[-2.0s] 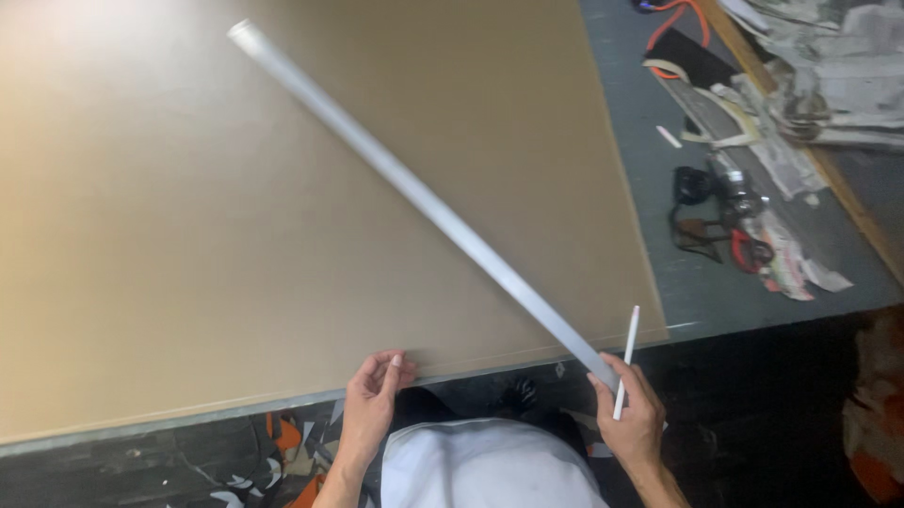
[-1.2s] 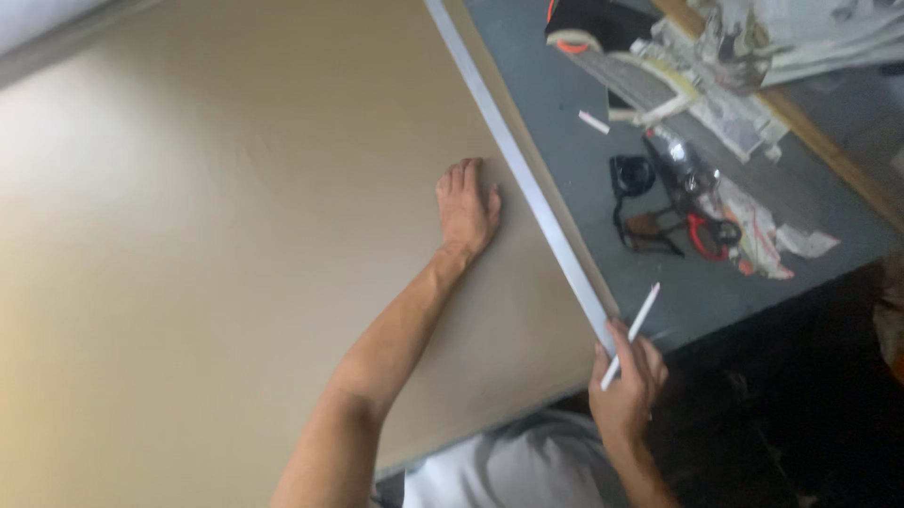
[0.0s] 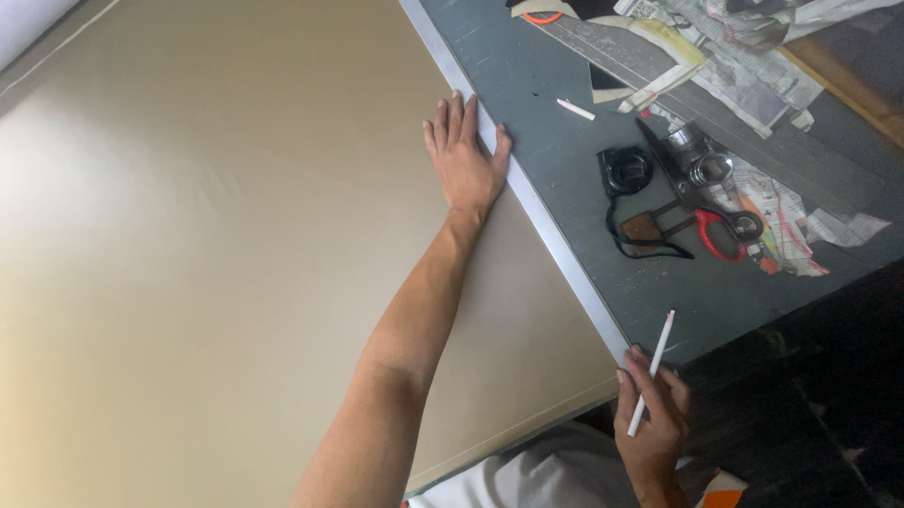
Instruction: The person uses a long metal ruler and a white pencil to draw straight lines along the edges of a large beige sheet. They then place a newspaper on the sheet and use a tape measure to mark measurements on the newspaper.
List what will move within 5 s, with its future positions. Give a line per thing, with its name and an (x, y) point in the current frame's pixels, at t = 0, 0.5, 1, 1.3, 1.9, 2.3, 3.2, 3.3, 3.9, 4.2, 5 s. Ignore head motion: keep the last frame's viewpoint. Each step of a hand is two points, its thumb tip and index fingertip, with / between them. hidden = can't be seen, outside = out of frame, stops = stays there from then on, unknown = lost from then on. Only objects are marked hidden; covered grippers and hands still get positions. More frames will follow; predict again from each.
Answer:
long metal ruler: (487, 134) (497, 137) (498, 136) (494, 136) (494, 54) (491, 12) (503, 153) stops
white pencil: (651, 373) (658, 374) (656, 368) (658, 372) (731, 292) outside outside outside (624, 196) (511, 296) (582, 370)
rectangular newspaper pattern with Crossover ad: hidden hidden hidden hidden outside outside outside outside (481, 114) (463, 230) (495, 245)
left hand: (502, 131)/(472, 98) (506, 133)/(479, 100) (507, 131)/(479, 99) (505, 131)/(477, 99) (516, 83)/(487, 46) (522, 50)/(494, 20) (512, 46)/(485, 15) (512, 48)/(485, 17) (424, 133)/(485, 106) (430, 233)/(447, 195) (515, 286)/(445, 248)
right hand: (620, 381)/(626, 359) (630, 380)/(635, 359) (629, 375)/(633, 356) (631, 383)/(638, 359) (706, 298)/(711, 272) outside outside outside (607, 182)/(586, 140) (490, 314)/(496, 227) (551, 368)/(561, 291)

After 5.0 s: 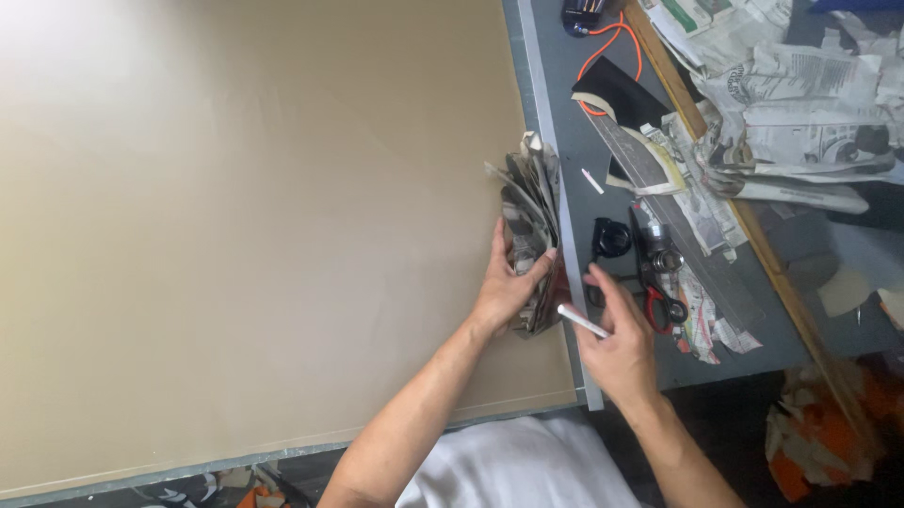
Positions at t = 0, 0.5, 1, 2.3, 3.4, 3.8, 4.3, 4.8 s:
white pencil: (585, 322) (554, 334) (565, 331) (594, 86) (584, 231) (581, 273) (679, 320) (655, 348)
black tape measure: (610, 237) (610, 237) (610, 237) (610, 237) (591, 255) (584, 261) (670, 303) (634, 334)
rectangular newspaper pattern with Crossover ad: (530, 233) (519, 228) (469, 204) (406, 199) (398, 231) (386, 222) (393, 225) (393, 225)
rounded newspaper pattern: hidden hidden hidden hidden (526, 217) (578, 176) (650, 231) (629, 245)
left hand: (555, 253)/(497, 218) (528, 270)/(510, 228) (449, 274)/(415, 223) (276, 140)/(254, 112) (431, 290)/(396, 259) (431, 286)/(390, 255) (594, 341)/(599, 291) (583, 297)/(607, 297)
right hand: (560, 317)/(591, 262) (545, 321)/(575, 279) (548, 310)/(573, 274) (576, 102)/(578, 97) unknown

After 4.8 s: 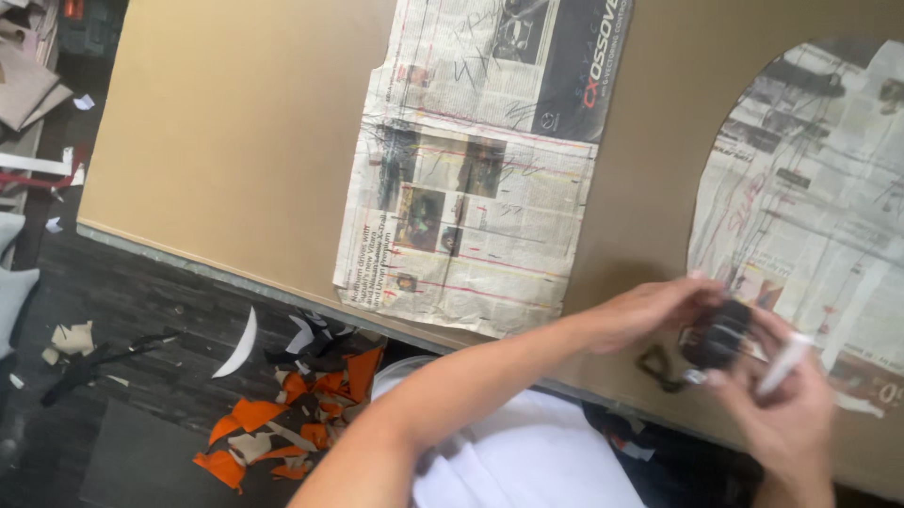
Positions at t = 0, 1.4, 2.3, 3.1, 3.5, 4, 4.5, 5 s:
white pencil: (783, 364) (585, 248) (593, 333) (456, 277) (509, 294) (528, 301) hidden hidden
black tape measure: (720, 333) (266, 190) (315, 190) (321, 196) stops
left hand: (695, 280)/(717, 287) (307, 198)/(303, 194) (343, 196)/(341, 191) stops
right hand: (709, 366)/(749, 303) (557, 254)/(569, 243) (602, 327)/(613, 302) (434, 264)/(443, 243) (465, 281)/(506, 255) (484, 285)/(527, 264) (586, 370)/(632, 375) (487, 409)/(559, 417)

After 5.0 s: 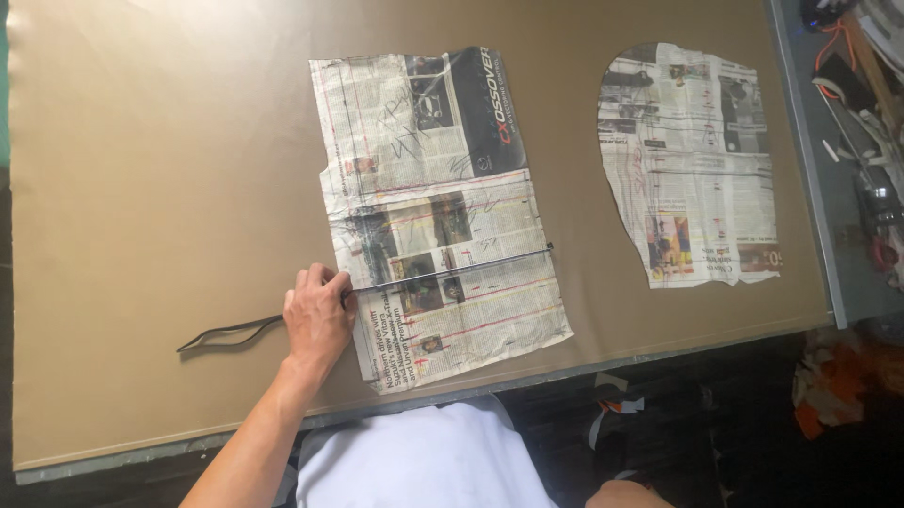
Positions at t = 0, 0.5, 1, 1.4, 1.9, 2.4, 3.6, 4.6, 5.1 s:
white pencil: hidden hidden (455, 343) (450, 290) (281, 391) (263, 404) (288, 425) (274, 429) (328, 423)
black tape measure: (340, 295) (339, 296) (341, 295) (148, 339) outside outside outside stops
left hand: (347, 297)/(346, 290) (347, 296)/(344, 291) (350, 292)/(344, 291) (186, 332)/(173, 330) outside outside outside/(3, 416) stops
right hand: (694, 352)/(748, 326) (513, 341)/(537, 303) (431, 357)/(426, 327) (428, 298)/(427, 271) (265, 383)/(259, 364) (247, 395)/(239, 381) (279, 416)/(289, 389) (272, 404)/(278, 377) (300, 407)/(300, 409)

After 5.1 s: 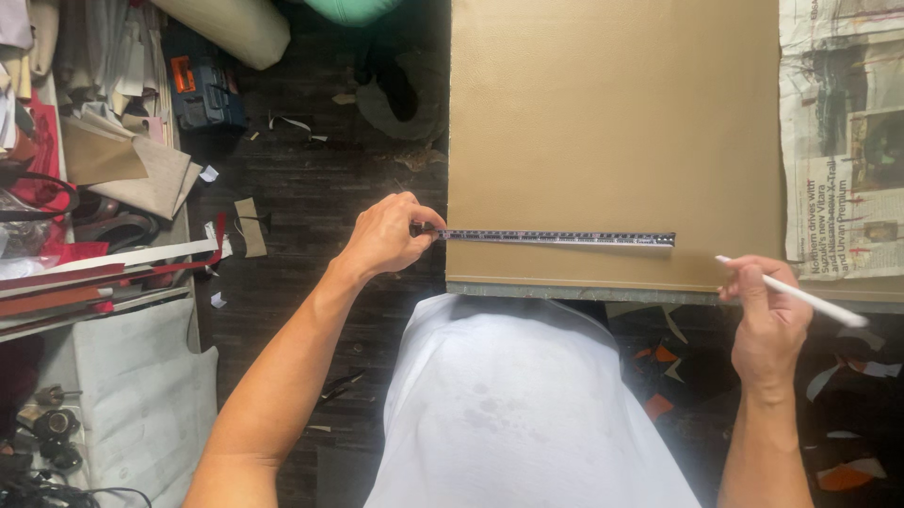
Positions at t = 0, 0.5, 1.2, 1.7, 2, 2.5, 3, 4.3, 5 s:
white pencil: (791, 291) (751, 312) (739, 301) (746, 296) (745, 295) (851, 211) outside outside outside
black tape measure: (421, 227) (419, 230) (420, 231) (419, 226) (419, 230) (516, 258) (655, 250) stops
rectangular newspaper pattern with Crossover ad: (847, 113) (847, 113) (847, 113) (847, 113) (847, 113) outside outside stops
left hand: (432, 238)/(439, 233) (431, 239)/(441, 229) (435, 239)/(442, 230) (434, 237)/(442, 229) (434, 239)/(440, 232) (537, 263)/(538, 255) (662, 247)/(668, 246) stops
right hand: (744, 269)/(729, 272) (705, 275)/(705, 257) (687, 269)/(688, 253) (692, 267)/(690, 251) (695, 271)/(692, 252) (846, 195)/(852, 172) outside outside outside

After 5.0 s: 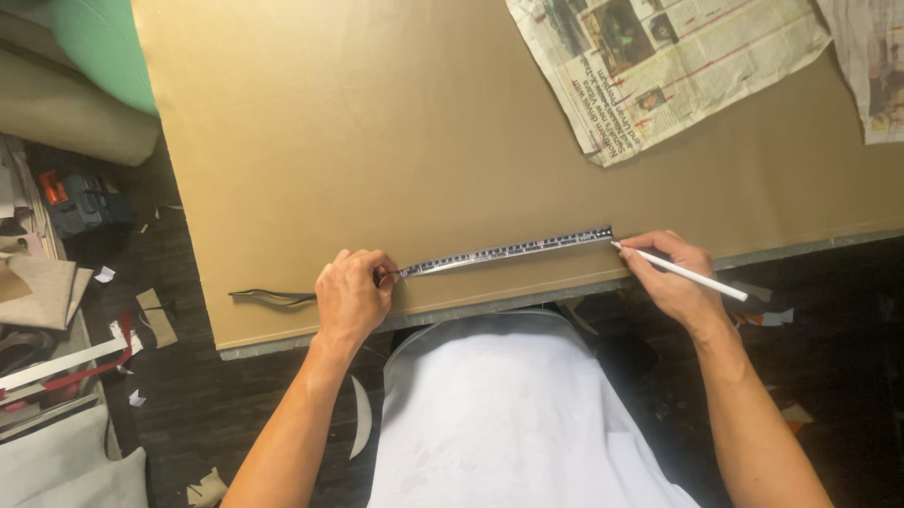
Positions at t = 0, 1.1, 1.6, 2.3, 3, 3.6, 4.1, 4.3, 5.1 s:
white pencil: (679, 271) (720, 232) (578, 121) outside outside outside outside outside outside
black tape measure: (381, 275) (344, 273) (80, 41) outside outside outside stops
left hand: (389, 274)/(391, 270) (357, 273)/(354, 270) (99, 44)/(99, 38) outside outside outside outside outside outside
right hand: (625, 251)/(623, 240) (649, 220)/(642, 213) (552, 121)/(552, 119) outside outside outside outside outside outside

